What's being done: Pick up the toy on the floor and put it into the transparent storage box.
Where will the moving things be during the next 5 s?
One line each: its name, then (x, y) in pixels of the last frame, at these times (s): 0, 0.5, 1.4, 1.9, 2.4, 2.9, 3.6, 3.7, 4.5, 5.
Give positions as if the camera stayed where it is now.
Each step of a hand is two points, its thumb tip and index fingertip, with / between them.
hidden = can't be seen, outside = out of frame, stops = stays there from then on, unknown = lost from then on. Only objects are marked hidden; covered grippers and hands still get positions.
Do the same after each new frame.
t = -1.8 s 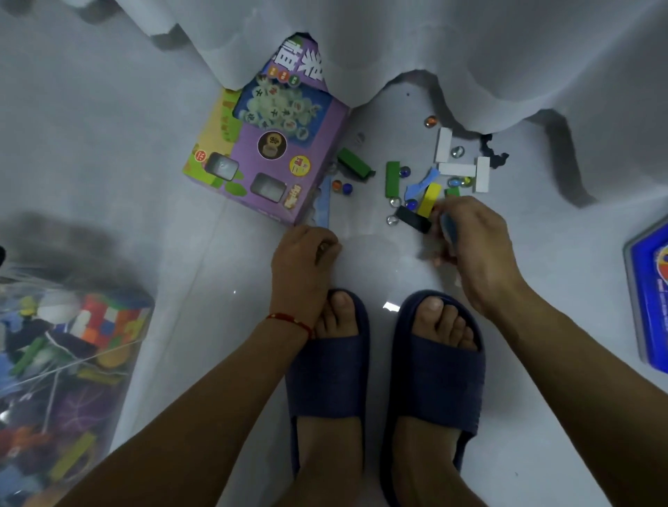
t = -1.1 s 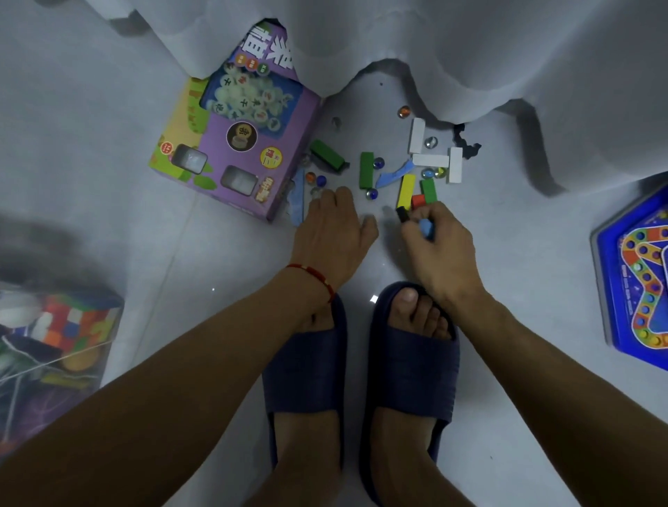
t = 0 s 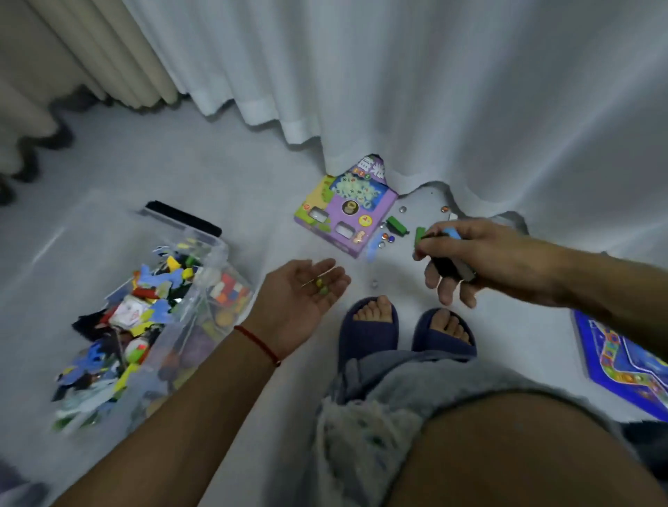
black block: (446, 267) (30, 271) hidden hidden hidden hidden hidden hidden hidden hidden
dark green block: (397, 226) (397, 226) (397, 226) (397, 226) (393, 224) (423, 216) (449, 240) (440, 239) (372, 245) (393, 255)
light blue toothed flat piece: (373, 247) (373, 247) (373, 247) (373, 247) (373, 247) (391, 259) (407, 265) (408, 267) (342, 272) (312, 269)
left hand: (316, 265)/(336, 265) outside/(38, 289) (365, 264)/(363, 251) (360, 273)/(364, 264) (384, 265)/(375, 244) (376, 269)/(377, 261) (389, 275)/(393, 267) (390, 273)/(396, 270) (344, 263)/(349, 257) (307, 248)/(324, 247)
right hand: (420, 246)/(417, 263) (108, 231)/(125, 233) (386, 243)/(384, 233) (411, 243)/(404, 244) (389, 227)/(406, 207) (411, 217)/(413, 230) (436, 230)/(430, 245) (425, 230)/(423, 247) (372, 242)/(374, 237) (374, 237)/(373, 243)

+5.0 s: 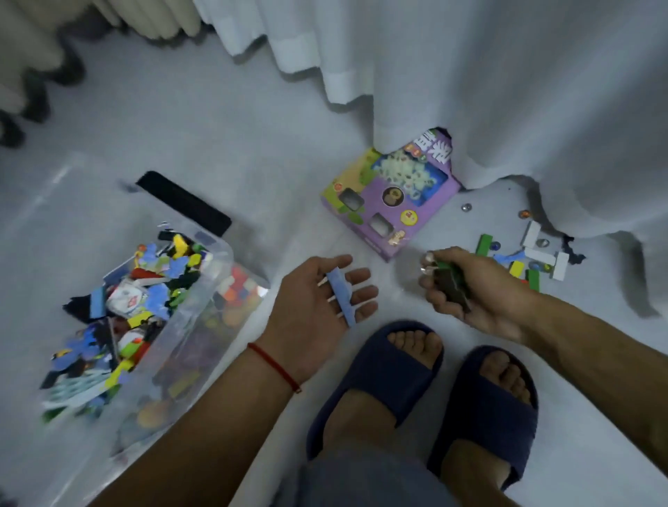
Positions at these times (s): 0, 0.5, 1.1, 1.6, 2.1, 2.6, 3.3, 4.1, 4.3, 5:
dark green block: (452, 282) outside hidden hidden hidden hidden hidden hidden hidden hidden
white block: (561, 266) (561, 266) (561, 266) (561, 266) (561, 266) (561, 266) (561, 266) (487, 292) (474, 294) (454, 286)
light blue toothed flat piece: (341, 296) outside hidden hidden hidden hidden hidden hidden hidden hidden
black-backed flat puzzle piece: (573, 253) (573, 253) (573, 253) (573, 253) (576, 237) hidden hidden hidden (509, 304) (485, 284)
left hand: (337, 265)/(361, 263) outside (182, 284)/(204, 256) (486, 258)/(504, 241) (467, 209)/(480, 197) (525, 207)/(536, 193) (525, 214)/(521, 221) (531, 266)/(553, 279) (508, 272)/(528, 278) (478, 263)/(496, 274)
right hand: (431, 256)/(428, 265) (38, 242)/(43, 239) (386, 123)/(372, 154) (643, 214)/(625, 175) (562, 239)/(571, 234) (563, 238)/(573, 232) (561, 248)/(573, 265) (523, 273)/(523, 281) (521, 271)/(510, 277) (548, 261)/(551, 252)

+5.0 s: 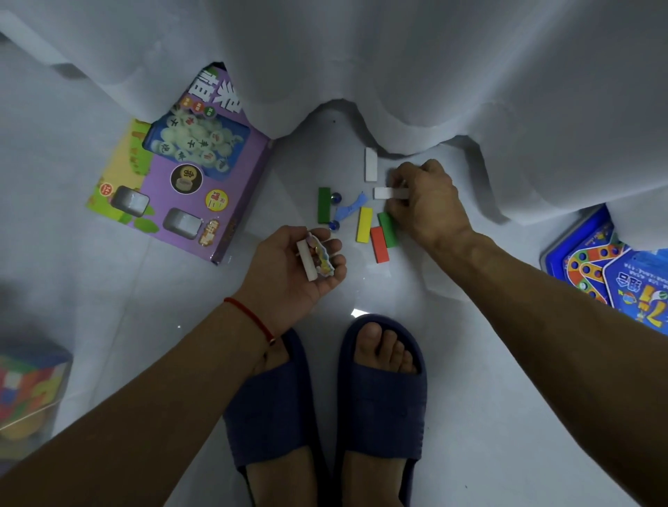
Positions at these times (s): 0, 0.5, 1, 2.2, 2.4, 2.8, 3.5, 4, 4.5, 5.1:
green block: (324, 205) (324, 205) (324, 205) (320, 213) (320, 214) (314, 217) (312, 208) (312, 158) (180, 235) outside
green block: (387, 229) (387, 229) (387, 229) (395, 230) hidden hidden hidden hidden hidden (117, 455)
yellow block: (364, 224) (364, 224) (364, 224) (364, 224) (364, 224) (362, 212) hidden hidden (384, 225) (4, 484)
red block: (379, 244) (379, 244) (379, 244) (388, 241) (395, 230) hidden hidden hidden hidden (13, 441)
white block: (371, 164) (371, 164) (371, 164) (371, 164) (371, 164) (371, 164) (351, 188) (338, 204) (372, 177) outside
white block: (390, 193) (257, 291) hidden hidden hidden hidden hidden hidden hidden hidden
white block: (307, 260) (111, 379) hidden hidden hidden hidden hidden hidden hidden hidden
blue curved flat piece: (351, 207) (351, 207) (351, 207) (351, 207) (351, 207) (351, 207) (351, 207) (334, 214) (363, 192) hidden
black-backed flat puzzle piece: (320, 256) (38, 452) hidden hidden hidden hidden hidden hidden hidden hidden
pair of blue marbles: (335, 211) (335, 211) (335, 211) (335, 211) (326, 208) (316, 208) (302, 218) (291, 225) (188, 292) outside
left hand: (309, 230)/(329, 238) (40, 382)/(100, 364) unknown
right hand: (393, 196)/(394, 184) (270, 293)/(264, 311) unknown

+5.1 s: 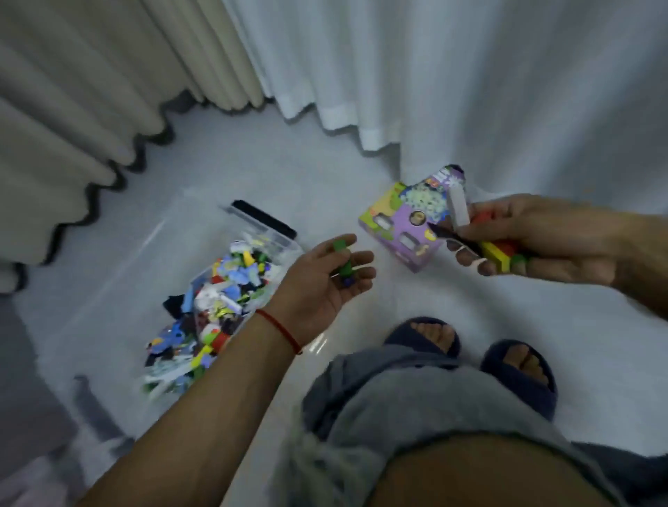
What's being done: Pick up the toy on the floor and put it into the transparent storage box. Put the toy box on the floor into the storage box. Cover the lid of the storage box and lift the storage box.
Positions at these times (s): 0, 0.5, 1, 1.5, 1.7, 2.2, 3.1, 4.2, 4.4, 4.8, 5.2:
purple toy box: (414, 216) (414, 216) (416, 216) (359, 211) (274, 205) (168, 307) hidden (193, 322) stops
blue hexagonal game box: hidden hidden hidden hidden hidden hidden outside (546, 163) (264, 193) (188, 312) (165, 321)
left hand: (349, 254)/(359, 244) (211, 263)/(203, 247) (316, 283)/(285, 225) (306, 262)/(276, 222) (249, 194)/(262, 196) (106, 342)/(121, 333) outside (447, 221)/(446, 213) (208, 273)/(225, 263) (134, 355)/(135, 358) (300, 222)/(314, 181)
right hand: (458, 232)/(439, 237) (239, 220)/(251, 227) (398, 262)/(403, 246) (362, 237)/(377, 231) (284, 244)/(304, 239) (187, 312)/(180, 286) outside outside/(629, 180) (308, 183)/(327, 212) (245, 279)/(254, 287) (571, 182)/(549, 195)

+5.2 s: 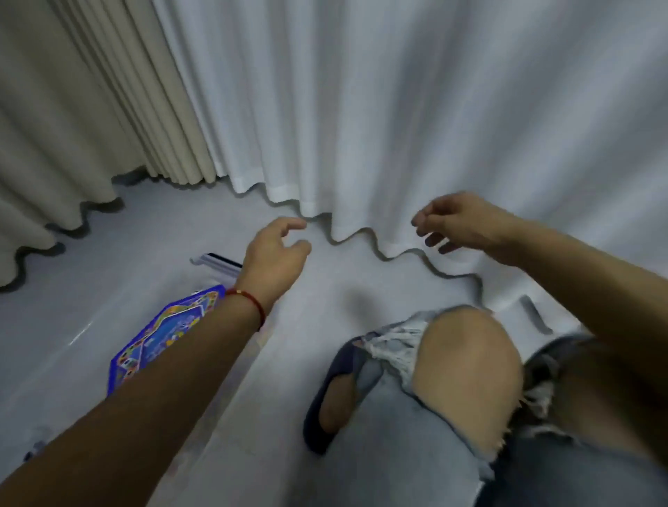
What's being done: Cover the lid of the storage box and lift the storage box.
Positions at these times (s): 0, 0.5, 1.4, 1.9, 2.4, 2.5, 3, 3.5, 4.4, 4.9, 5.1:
transparent storage box: (157, 366) (157, 366) (157, 366) (157, 366) (157, 366) (157, 366) (170, 359) (187, 341) (190, 305) (142, 221) (130, 194)
clear lid with black handle: hidden outside outside (296, 203) (105, 352) (116, 346) (133, 339) (155, 324) (160, 280) (93, 170) (96, 157)
left hand: (306, 244)/(309, 224) outside outside/(644, 310) (221, 186)/(232, 178) (77, 445)/(76, 449) (92, 442)/(58, 456) (82, 416)/(21, 443) (86, 375)/(26, 394) (88, 337)/(83, 342) (3, 211)/(16, 217) (13, 191)/(24, 192)
right hand: (422, 222)/(416, 229) outside (642, 375)/(648, 382) (268, 178)/(268, 180) (222, 269)/(237, 262) (224, 264)/(245, 268) (203, 267)/(231, 280) (257, 271)/(278, 272) (246, 244)/(261, 244) (208, 151)/(203, 154) (188, 143)/(182, 140)

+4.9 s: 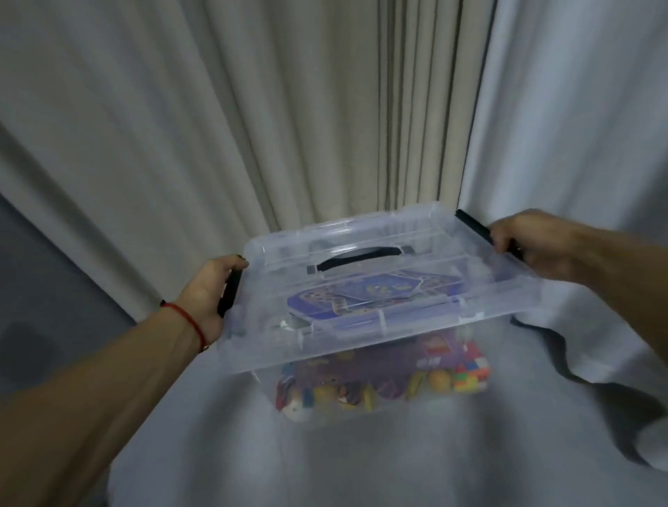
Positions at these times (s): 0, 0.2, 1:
transparent storage box: (376, 335) (367, 270) (359, 247)
clear lid with black handle: (367, 277) (360, 236) (355, 220)
left hand: (251, 264)/(258, 275) (270, 234)/(277, 237) (281, 229)/(282, 226)
right hand: (506, 259)/(488, 255) (458, 226)/(449, 218) (413, 198)/(418, 194)

